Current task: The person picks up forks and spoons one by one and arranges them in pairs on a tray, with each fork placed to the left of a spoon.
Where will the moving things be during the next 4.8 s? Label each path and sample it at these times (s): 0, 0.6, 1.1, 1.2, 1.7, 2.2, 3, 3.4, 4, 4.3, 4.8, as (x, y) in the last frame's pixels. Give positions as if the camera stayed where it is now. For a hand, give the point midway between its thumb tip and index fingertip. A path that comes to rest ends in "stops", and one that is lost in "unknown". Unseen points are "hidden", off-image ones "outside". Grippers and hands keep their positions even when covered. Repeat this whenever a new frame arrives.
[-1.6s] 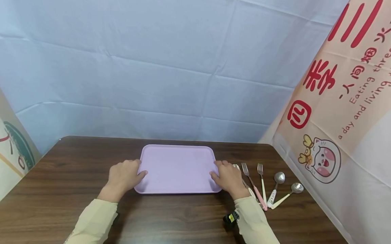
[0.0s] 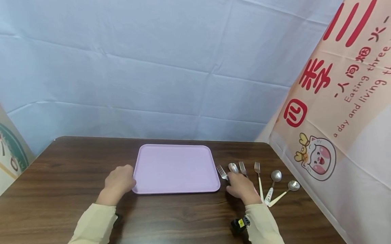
large fork with cream handle: (229, 182) (232, 184) (233, 184) (234, 185) (235, 186) (235, 185) (237, 179) (235, 179) (228, 178) (221, 176) (210, 174)
right hand: (234, 184) (244, 192) (245, 194) (245, 195) (246, 195) (245, 195) (243, 186) (241, 185) (235, 183) (228, 182) (216, 178)

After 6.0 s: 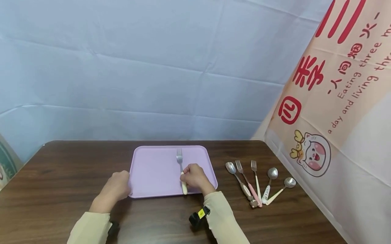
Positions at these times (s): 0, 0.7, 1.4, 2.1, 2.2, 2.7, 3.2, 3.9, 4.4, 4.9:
large fork with cream handle: (182, 171) (169, 170) (154, 171) (144, 171) (144, 172) stops
right hand: (188, 176) (175, 176) (159, 177) (149, 177) (148, 177) (146, 177) stops

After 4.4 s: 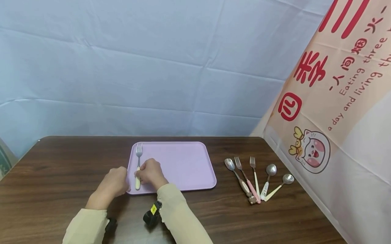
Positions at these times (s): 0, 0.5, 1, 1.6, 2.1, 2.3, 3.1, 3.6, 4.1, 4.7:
right hand: (143, 173) (142, 173) (141, 174) (141, 177) (148, 177) (151, 176) (167, 174) (179, 170) (188, 169) (205, 170)

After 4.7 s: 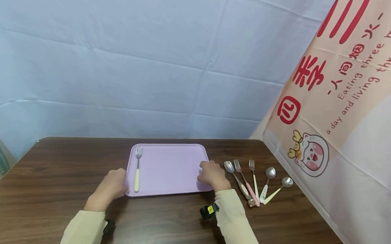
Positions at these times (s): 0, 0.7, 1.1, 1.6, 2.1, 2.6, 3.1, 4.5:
right hand: (204, 172) (217, 177) (225, 178) (235, 180) (240, 181) (243, 181) (246, 188) (244, 186)

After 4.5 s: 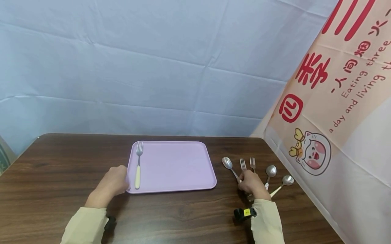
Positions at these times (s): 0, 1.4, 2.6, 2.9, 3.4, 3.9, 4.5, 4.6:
spoon with brown bear handle: (239, 180) (238, 173) (219, 170) (212, 167) (202, 165) (191, 165) (180, 165) (178, 166)
right hand: (245, 184) (243, 175) (223, 174) (216, 172) (207, 169) (195, 169) (184, 171) (182, 171)

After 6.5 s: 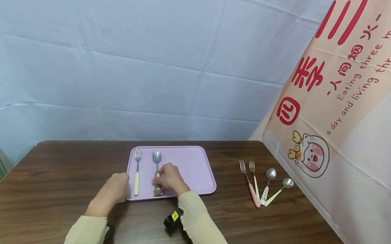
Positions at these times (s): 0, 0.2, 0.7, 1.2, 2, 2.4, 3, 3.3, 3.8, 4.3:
spoon with brown bear handle: (158, 173) (156, 173) (152, 171) (150, 170) stops
right hand: (160, 179) (159, 179) (156, 178) (154, 177) (150, 176) (150, 177) (150, 177) (150, 176) (150, 179) (152, 181)

